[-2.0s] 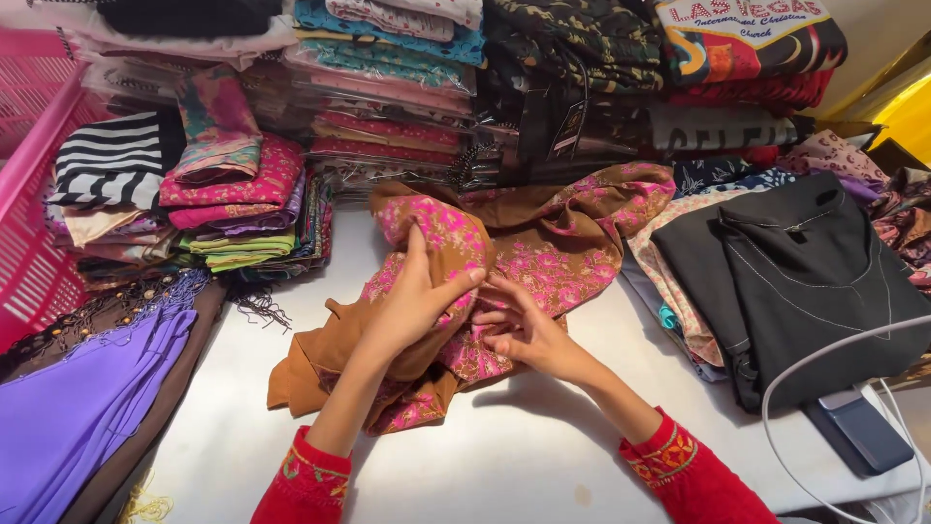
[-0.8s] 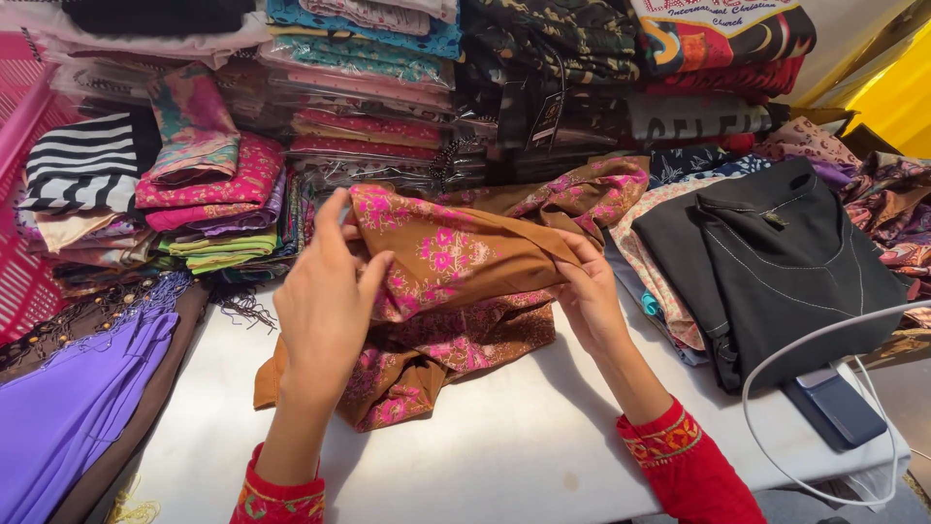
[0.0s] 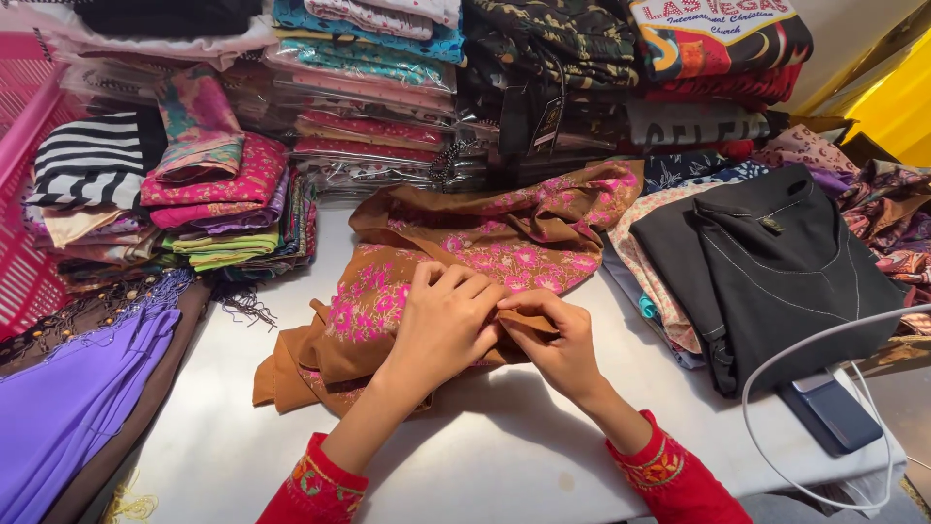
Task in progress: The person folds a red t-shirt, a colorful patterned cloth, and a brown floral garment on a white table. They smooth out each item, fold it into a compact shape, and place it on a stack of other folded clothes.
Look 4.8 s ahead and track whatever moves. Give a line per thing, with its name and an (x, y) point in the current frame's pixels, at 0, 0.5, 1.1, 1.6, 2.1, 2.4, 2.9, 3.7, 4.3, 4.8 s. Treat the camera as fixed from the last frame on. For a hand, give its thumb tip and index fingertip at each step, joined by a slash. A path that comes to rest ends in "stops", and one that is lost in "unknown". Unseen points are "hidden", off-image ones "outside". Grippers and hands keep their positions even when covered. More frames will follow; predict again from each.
brown garment with pink flowers: (444, 269) (449, 275) (460, 291) (443, 315) (428, 298) (412, 300) (457, 323) (486, 319) (475, 303) (458, 309)
left hand: (496, 313)/(496, 284) (512, 349)/(506, 314) (466, 295)/(461, 276) (373, 265)/(381, 256) (482, 332)/(482, 313) (499, 340)/(487, 325) (417, 275)/(437, 245) (392, 247)/(365, 252) (432, 273)/(425, 262) (438, 245)/(420, 237)
right hand: (506, 319)/(506, 304) (520, 320)/(527, 310) (502, 377)/(514, 368) (555, 506)/(568, 514) (563, 289)/(560, 249) (503, 340)/(498, 297) (590, 269)/(584, 257) (667, 228)/(696, 190) (598, 252)/(595, 243) (555, 281)/(554, 263)

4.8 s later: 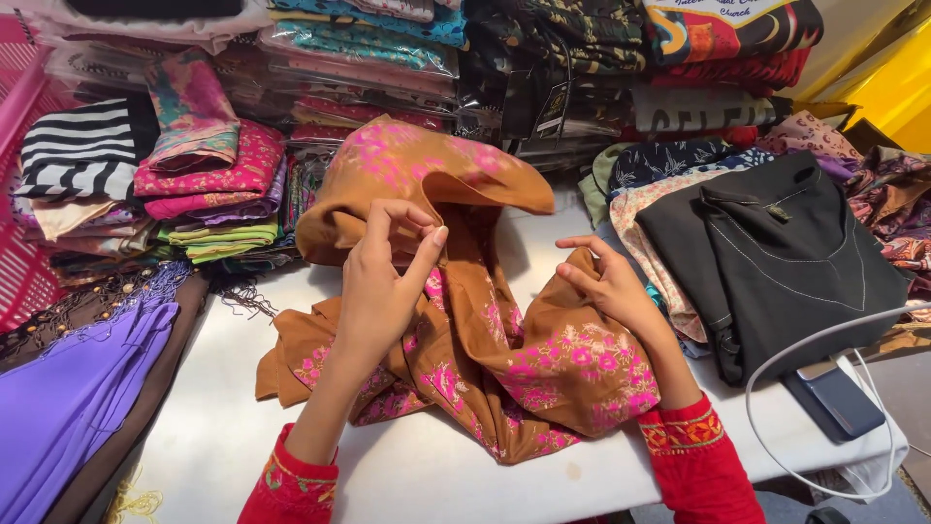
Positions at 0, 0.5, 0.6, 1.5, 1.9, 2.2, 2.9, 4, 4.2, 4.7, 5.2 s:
brown garment with pink flowers: (463, 298) (458, 209) (440, 197) (355, 256) (353, 258) (364, 264) (496, 210) (479, 249) (480, 248) (466, 248) (432, 230)
left hand: (443, 234)/(425, 226) (442, 244)/(427, 234) (449, 242)/(429, 236) (546, 255)/(534, 226) (548, 257)/(541, 225) (553, 270)/(554, 220) (458, 226)/(461, 216) (407, 228)/(410, 224) (407, 227)/(414, 219) (386, 217)/(389, 204) (226, 192)/(230, 166)
right hand: (560, 269)/(558, 251) (903, 36)/(906, 25) (752, 96)/(764, 94) (542, 260)/(558, 219) (557, 255)/(566, 234) (558, 252)/(571, 224) (803, 133)/(827, 111) (891, 196)/(922, 170) (897, 189)/(925, 171) (887, 188)/(914, 161) (815, 172)/(822, 152)

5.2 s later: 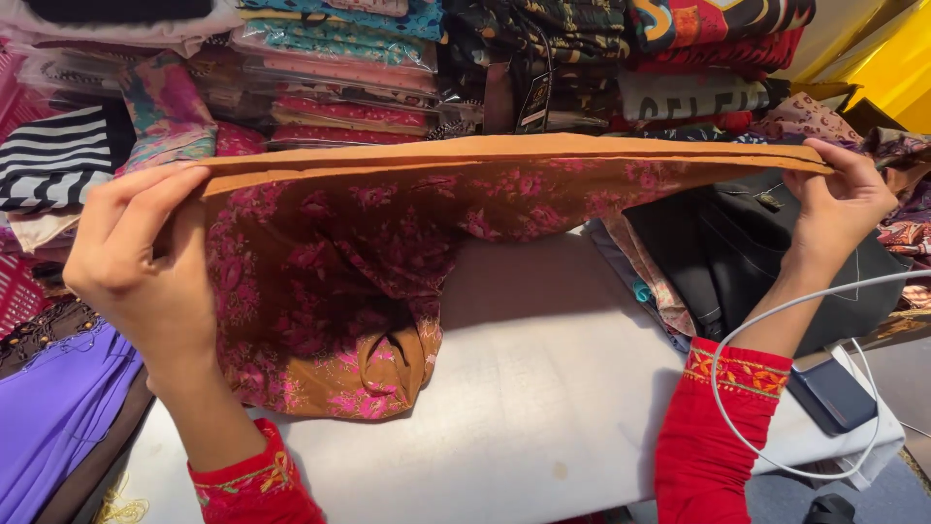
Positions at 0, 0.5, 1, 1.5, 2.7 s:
brown garment with pink flowers: (407, 233) (416, 258) (395, 270) (499, 237) (469, 250)
left hand: (188, 202)/(189, 176) (327, 241)/(320, 235) (457, 255)/(455, 241) (434, 278)/(442, 256) (316, 232)/(310, 210)
right hand: (805, 163)/(811, 142) (821, 152)/(816, 140) (473, 264)/(458, 235) (733, 134)/(734, 121) (652, 164)/(661, 140)

